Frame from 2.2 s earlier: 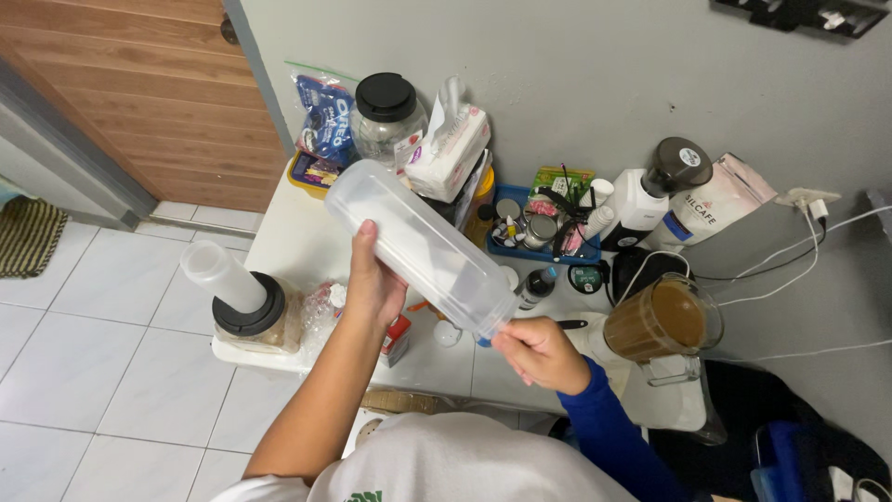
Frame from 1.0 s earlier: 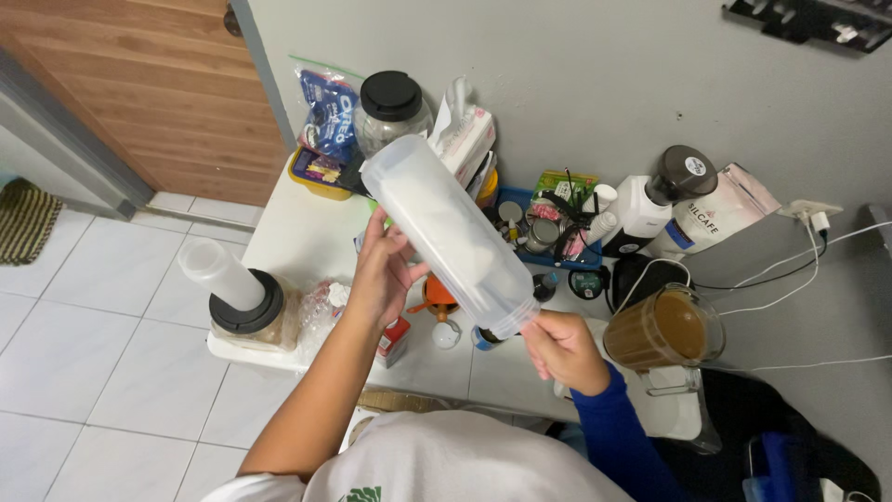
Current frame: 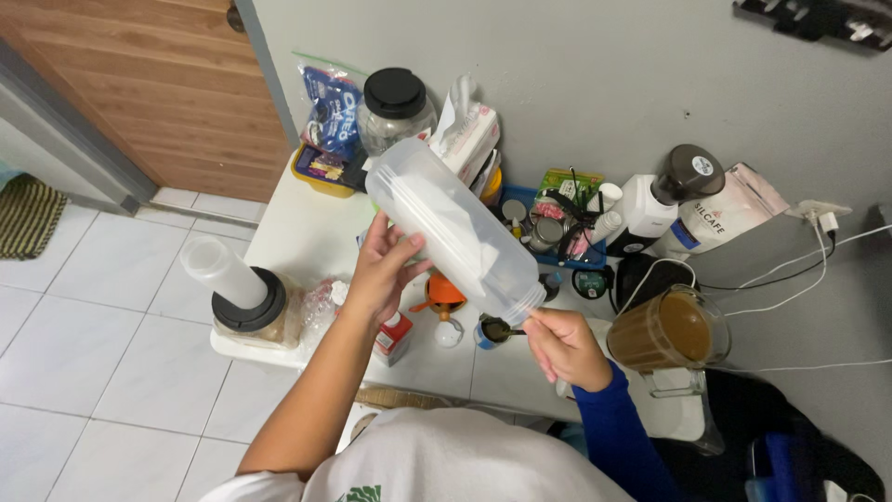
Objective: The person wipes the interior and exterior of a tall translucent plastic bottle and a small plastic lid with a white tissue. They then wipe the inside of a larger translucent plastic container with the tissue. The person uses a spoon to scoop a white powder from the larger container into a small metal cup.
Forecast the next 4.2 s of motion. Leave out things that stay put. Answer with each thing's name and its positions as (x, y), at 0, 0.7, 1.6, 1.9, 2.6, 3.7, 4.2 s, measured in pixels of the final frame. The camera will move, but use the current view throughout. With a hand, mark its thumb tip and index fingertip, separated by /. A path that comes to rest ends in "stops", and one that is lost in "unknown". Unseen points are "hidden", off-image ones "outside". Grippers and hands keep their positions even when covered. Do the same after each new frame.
tall translucent plastic bottle: (453, 231) (445, 253) (429, 233) (411, 242) (388, 221) (426, 259) (436, 259)
white tissue: (436, 223) (412, 238) (430, 241) (407, 250) (422, 257) (401, 240) (405, 236)
long gray-handled utensil: (521, 308) (508, 323) (517, 308) (479, 322) (521, 312) (492, 322) (495, 328)
left hand: (413, 238)/(406, 205) (406, 250)/(424, 231) (389, 233)/(394, 212) (376, 223)/(389, 207) (349, 213)/(372, 189) (398, 254)/(384, 213) (400, 258)/(404, 221)
right hand: (529, 326)/(512, 328) (511, 337)/(488, 315) (532, 321)/(512, 299) (496, 334)/(486, 327) (557, 325)/(524, 327) (486, 333)/(469, 317) (498, 342)/(483, 323)

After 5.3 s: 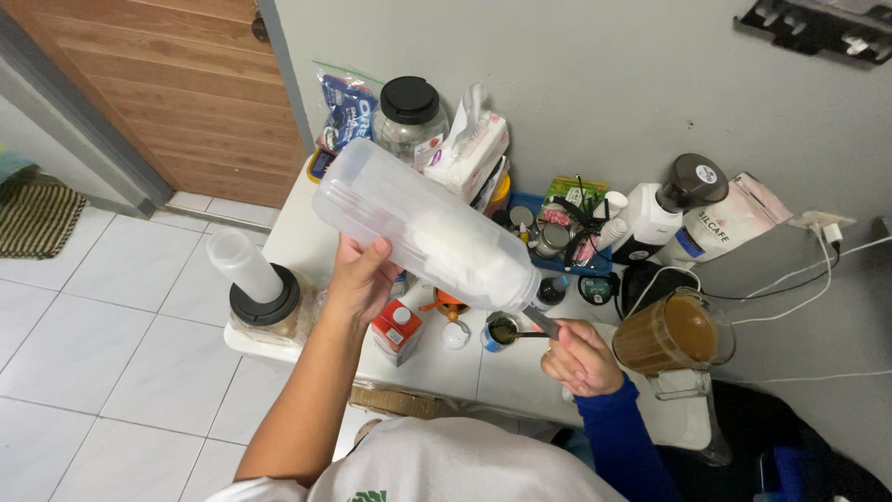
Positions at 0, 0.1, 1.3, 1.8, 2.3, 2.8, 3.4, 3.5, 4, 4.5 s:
tall translucent plastic bottle: (424, 226) (436, 231) (455, 257) (412, 250) (396, 237) (371, 231) (434, 258) (435, 261) (421, 243) (446, 248)
white tissue: (459, 247) (472, 253) (422, 238) (427, 274) (418, 266) (423, 275) (407, 237) (407, 237) (434, 262) (440, 238)
long gray-handled utensil: (537, 318) (540, 320) (507, 319) (524, 326) (511, 323) (517, 325) (486, 321) (489, 322) (522, 327) (525, 321)
left hand: (388, 244)/(389, 200) (398, 244)/(395, 200) (391, 264)/(397, 217) (361, 242)/(383, 209) (327, 223)/(355, 198) (295, 212)/(346, 193) (405, 239)/(389, 221) (412, 247)/(389, 220) (389, 244)/(375, 206) (410, 249)/(395, 205)
right hand: (562, 327)/(534, 328) (560, 326)/(537, 330) (518, 336)/(504, 316) (545, 334)/(522, 328) (543, 336)/(516, 317) (553, 343)/(530, 325) (497, 331)/(472, 304) (494, 331)/(478, 306) (539, 331)/(522, 339) (538, 325)/(526, 338)

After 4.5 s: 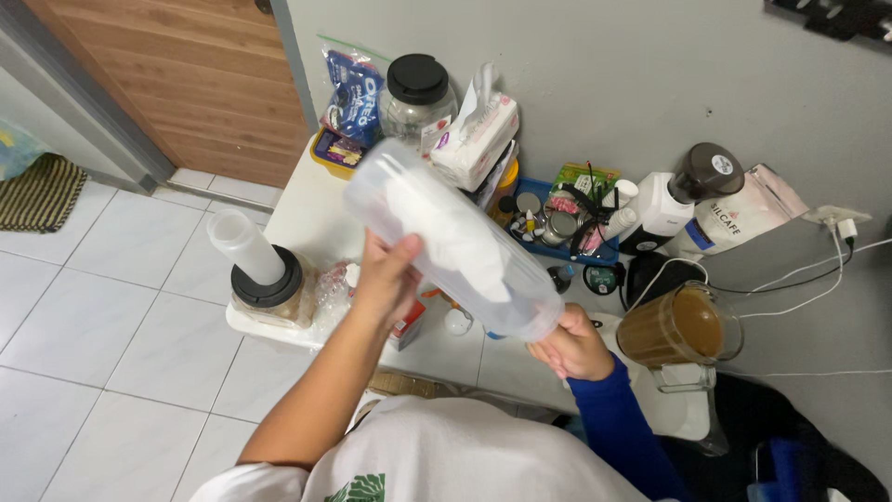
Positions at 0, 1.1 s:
tall translucent plastic bottle: (452, 240) (473, 258)
left hand: (415, 240)/(401, 194) (441, 254)/(433, 222)
right hand: (544, 319)/(532, 333) (531, 340)/(517, 318)

